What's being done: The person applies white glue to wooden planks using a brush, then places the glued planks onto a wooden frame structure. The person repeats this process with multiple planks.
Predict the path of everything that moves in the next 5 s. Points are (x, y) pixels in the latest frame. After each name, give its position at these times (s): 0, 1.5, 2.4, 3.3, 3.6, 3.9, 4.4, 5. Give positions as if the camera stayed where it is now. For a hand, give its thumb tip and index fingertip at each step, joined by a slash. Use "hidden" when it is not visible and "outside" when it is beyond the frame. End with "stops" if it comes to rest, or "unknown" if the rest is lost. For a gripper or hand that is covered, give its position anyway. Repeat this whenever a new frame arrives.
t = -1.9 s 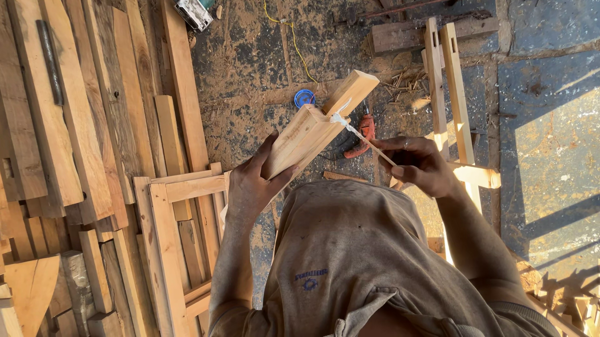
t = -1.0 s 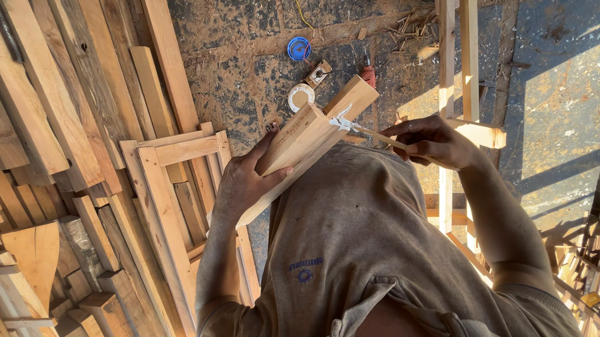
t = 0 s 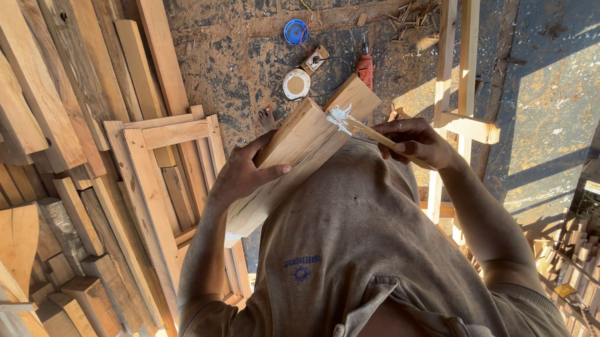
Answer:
wide wooden plank with tenon ends: (286, 167) (282, 179) (286, 178) (277, 187) (273, 184) (269, 174) (268, 181) (270, 176)
flat wooden glue spreader stick: (386, 142) (388, 168) (394, 153) (412, 155) (389, 154) (373, 142) (345, 138) (362, 146)
left hand: (289, 170)/(272, 135) (287, 174)/(278, 144) (287, 176)/(282, 143) (294, 179)/(272, 131) (295, 173)/(286, 139) (270, 153)/(281, 156) (268, 157)/(275, 151) (265, 163)/(273, 153)
right hand: (397, 147)/(375, 128) (398, 184)/(376, 164) (400, 168)/(389, 145) (427, 163)/(402, 149) (402, 156)/(380, 144) (383, 165)/(375, 141) (349, 155)/(343, 127) (368, 165)/(357, 145)

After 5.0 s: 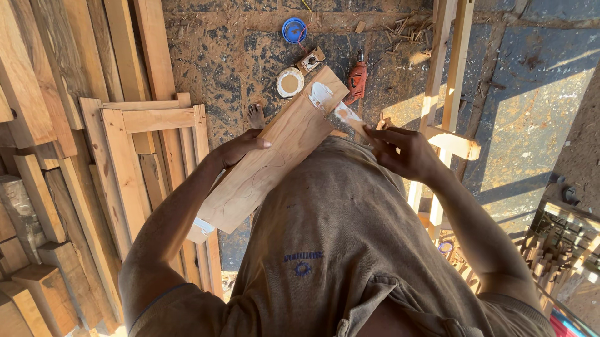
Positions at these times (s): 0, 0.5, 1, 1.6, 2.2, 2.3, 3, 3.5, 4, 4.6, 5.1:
flat wooden glue spreader stick: (367, 133) (353, 124) (379, 128) (341, 129) (350, 134) (349, 137) (350, 135) (329, 129) (327, 122) (343, 117) (358, 131)
left hand: (267, 144)/(274, 138) (267, 149)/(275, 142) (268, 149)/(276, 141) (270, 155)/(274, 149) (268, 154)/(273, 145) (267, 153)/(273, 145) (263, 150)/(272, 145) (264, 153)/(272, 148) (260, 154)/(270, 146) stops
right hand: (371, 152)/(362, 132) (366, 129)/(352, 129) (386, 135)/(376, 129) (352, 135)/(346, 127) (361, 140)/(354, 141) (358, 143)/(352, 145) (350, 154)/(352, 131) (333, 157)/(330, 130) (342, 134)/(333, 121) (349, 123)/(335, 111) (376, 142)/(363, 130)

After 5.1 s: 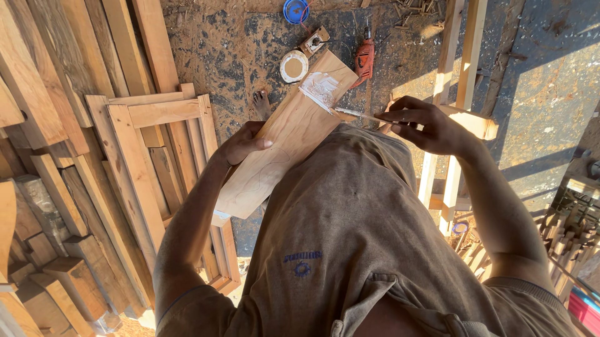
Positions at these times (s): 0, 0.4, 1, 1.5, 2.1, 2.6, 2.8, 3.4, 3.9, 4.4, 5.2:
wide wooden plank with tenon ends: (278, 145) (276, 141) (297, 30) outside (531, 30) (515, 151) (520, 174) (513, 173) (464, 107) (449, 84) outside
flat wooden glue spreader stick: (373, 118) (357, 129) (461, 93) (538, 95) (531, 147) (522, 204) (517, 220) (528, 226) (503, 220) (477, 136) outside
left hand: (267, 145)/(277, 136) (262, 144)/(273, 135) (281, 24)/outside outside outside (461, 114)/(470, 124) (468, 142)/(463, 160) (476, 186)/(477, 167) (475, 145)/(476, 132) (471, 116)/(459, 94) (415, 57)/(406, 47)
right hand: (392, 130)/(378, 117) (371, 146)/(361, 133) (438, 94)/(439, 90) (488, 92)/(489, 93) (500, 117)/(506, 130) (528, 183)/(526, 181) (535, 205)/(528, 204) (557, 226)/(542, 204) (477, 197)/(479, 203) (447, 128)/(476, 123) (594, 15)/outside

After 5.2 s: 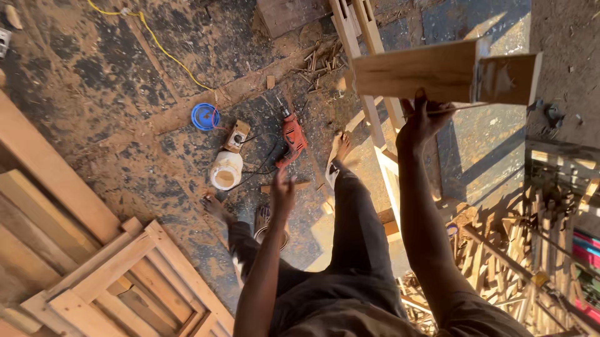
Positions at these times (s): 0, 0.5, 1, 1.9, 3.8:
wide wooden plank with tenon ends: (441, 75) outside hidden hidden hidden
flat wooden glue spreader stick: (459, 109) outside hidden hidden (391, 114)
left hand: (294, 179)/(285, 168) (266, 236)/(243, 241) (265, 233)/(245, 238) (263, 238)/(245, 244) (257, 243)/(242, 246)
right hand: (419, 95)/(437, 97) outside outside unknown

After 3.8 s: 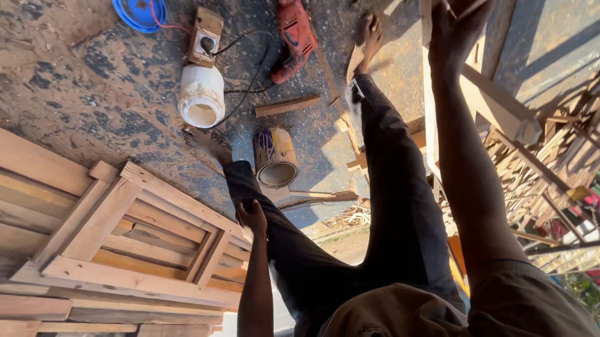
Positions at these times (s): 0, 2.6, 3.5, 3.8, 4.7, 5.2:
flat wooden glue spreader stick: (473, 7) hidden hidden (551, 180) (403, 23) outside
narrow wooden plank with chamfered tenons: (495, 103) (495, 103) (499, 6) outside (290, 63) (298, 146)
long wooden frame with mortises: (429, 94) (429, 94) (429, 94) (429, 94) (420, 71) (428, 38)
left hand: (254, 194)/(236, 197) outside unknown
right hand: (441, 26)/(486, 5) outside (457, 121)/(459, 118) (517, 177)/(524, 178) (394, 35)/(416, 34) (412, 20)/(436, 2)

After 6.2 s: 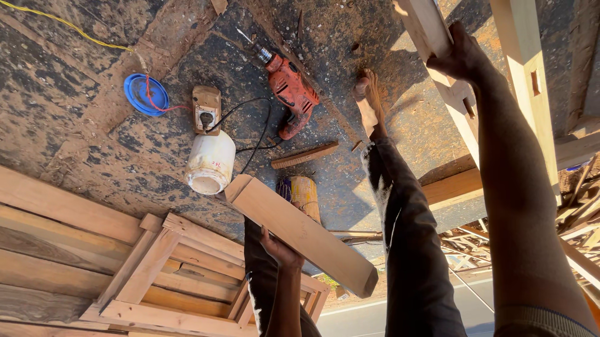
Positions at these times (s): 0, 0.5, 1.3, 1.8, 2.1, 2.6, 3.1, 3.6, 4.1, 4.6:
flat wooden glue spreader stick: (441, 23) (454, 33) (449, 21) (489, 5) outside (290, 156) hidden hidden hidden (262, 156)
narrow wooden plank with chamfered tenons: (302, 235) (296, 231) (291, 233) (270, 233) (263, 241) (241, 273) (243, 266) (244, 263) (243, 262) (236, 269)
long wooden frame with mortises: (452, 89) (457, 103) (441, 98) (433, 99) (403, 104) stops
left hand: (263, 226)/(283, 206) (263, 225)/(283, 204) (272, 227)/(289, 203) (260, 231)/(277, 209) (253, 242)/(273, 218) (236, 267)/(248, 234) (244, 262)/(250, 235) (244, 264)/(250, 239) (243, 263)/(248, 238) (238, 266)/(243, 242)
right hand: (431, 65)/(448, 33) (439, 62)/(459, 39) (433, 58)/(460, 34) (456, 42)/(485, 18) (470, 32)/(479, 16) (309, 171)/(310, 163) (243, 175)/(235, 174) (264, 142)/(269, 144) (270, 144)/(274, 144) (264, 152)/(263, 147)

